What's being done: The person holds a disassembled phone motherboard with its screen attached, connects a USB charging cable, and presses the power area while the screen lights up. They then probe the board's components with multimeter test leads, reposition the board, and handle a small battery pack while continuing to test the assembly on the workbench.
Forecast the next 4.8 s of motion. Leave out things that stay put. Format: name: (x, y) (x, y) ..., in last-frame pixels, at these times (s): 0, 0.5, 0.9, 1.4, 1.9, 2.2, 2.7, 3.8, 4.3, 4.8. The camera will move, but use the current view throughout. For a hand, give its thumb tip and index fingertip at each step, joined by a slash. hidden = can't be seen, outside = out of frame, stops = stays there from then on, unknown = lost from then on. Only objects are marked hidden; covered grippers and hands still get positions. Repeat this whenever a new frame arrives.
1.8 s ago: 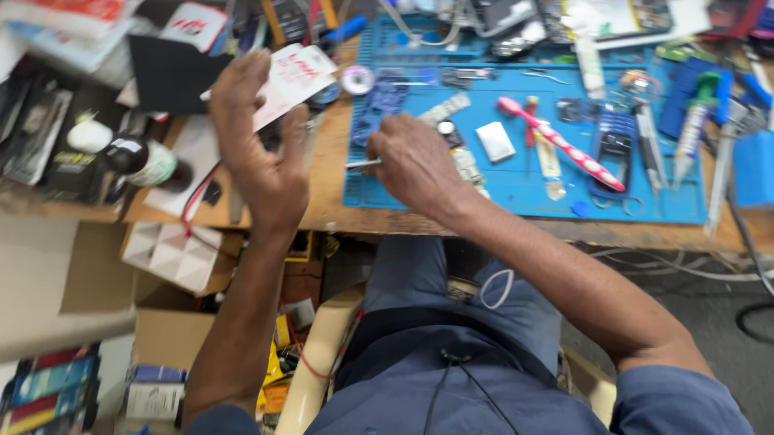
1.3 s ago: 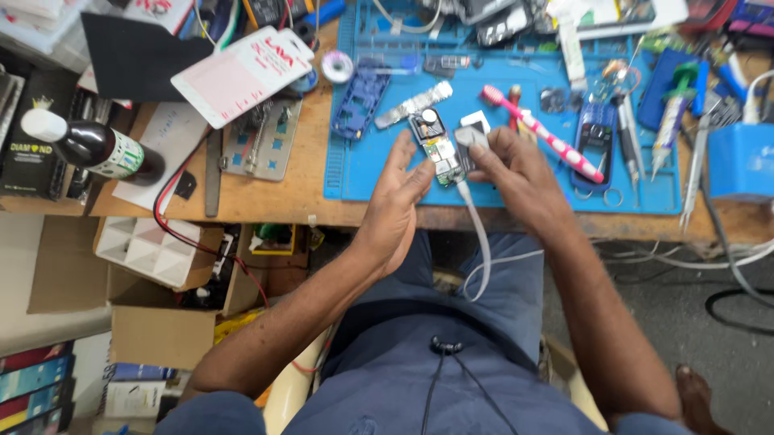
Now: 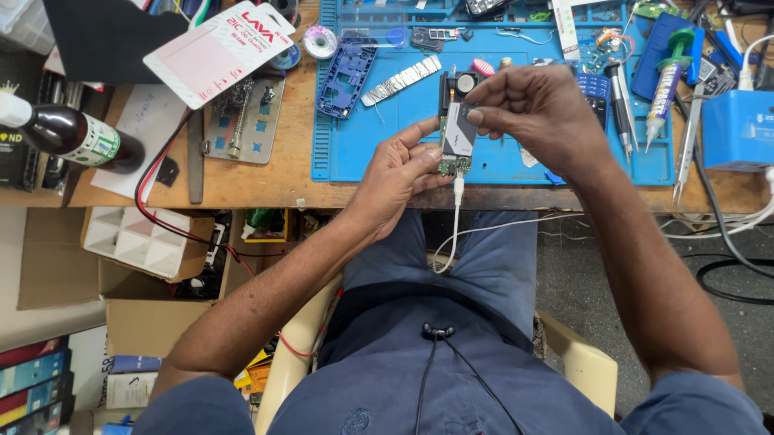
phone motherboard with screen: (457, 123) (456, 122) (458, 123) (463, 119) (470, 122) (478, 126) (447, 203) (515, 172) (517, 168) (423, 106)
white USB charging cable: (455, 242) (455, 241) (455, 242) (452, 237) (449, 238) (456, 253) (451, 316) (508, 268) (498, 270) (450, 236)
gray and white phone battery: (460, 129) (457, 133) (457, 135) (461, 135) (465, 140) (473, 151) (441, 230) hidden hidden hidden
left hand: (440, 148)/(450, 119) (442, 146)/(450, 120) (446, 148)/(452, 120) (449, 151)/(454, 120) (451, 159)/(459, 122) (444, 146)/(462, 140) (446, 207)/(460, 218) (504, 196)/(500, 190) (506, 189)/(504, 178) (427, 132)/(421, 124)
right hand: (472, 113)/(468, 97) (464, 136)/(466, 106) (464, 140)/(470, 110) (465, 145)/(476, 110) (472, 175)/(481, 113) (479, 185)/(491, 113) (479, 259)/(487, 182) (520, 210)/(529, 183) (528, 206)/(539, 176) (515, 151)/(518, 130)

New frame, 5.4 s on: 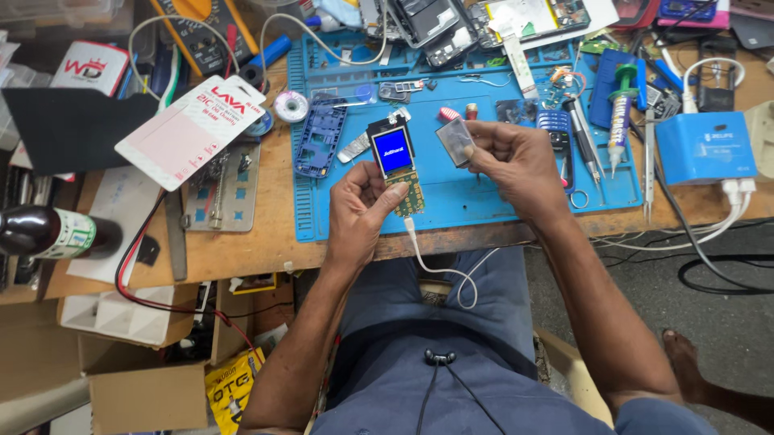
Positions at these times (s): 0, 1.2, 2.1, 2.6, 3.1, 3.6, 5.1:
phone motherboard with screen: (395, 166) (397, 166) (400, 162) (400, 165) (405, 159) (428, 156) (438, 143)
white USB charging cable: (440, 272) (437, 270) (433, 271) (439, 270) (440, 268) (447, 215) (607, 277)
pink and white toothbrush: (449, 116) (449, 116) (449, 116) (494, 140) (515, 135) stops
left hand: (405, 186)/(398, 179) (405, 189)/(400, 180) (406, 187)/(402, 179) (408, 190)/(401, 181) (414, 184)/(409, 175) (434, 176)/(427, 165) (439, 173)/(450, 131)
right hand: (462, 151)/(462, 119) (474, 209)/(471, 199) (490, 177)/(490, 160) (512, 163)/(513, 139) (449, 223)/(450, 208) (447, 214)/(444, 230) (683, 256)/(681, 252)

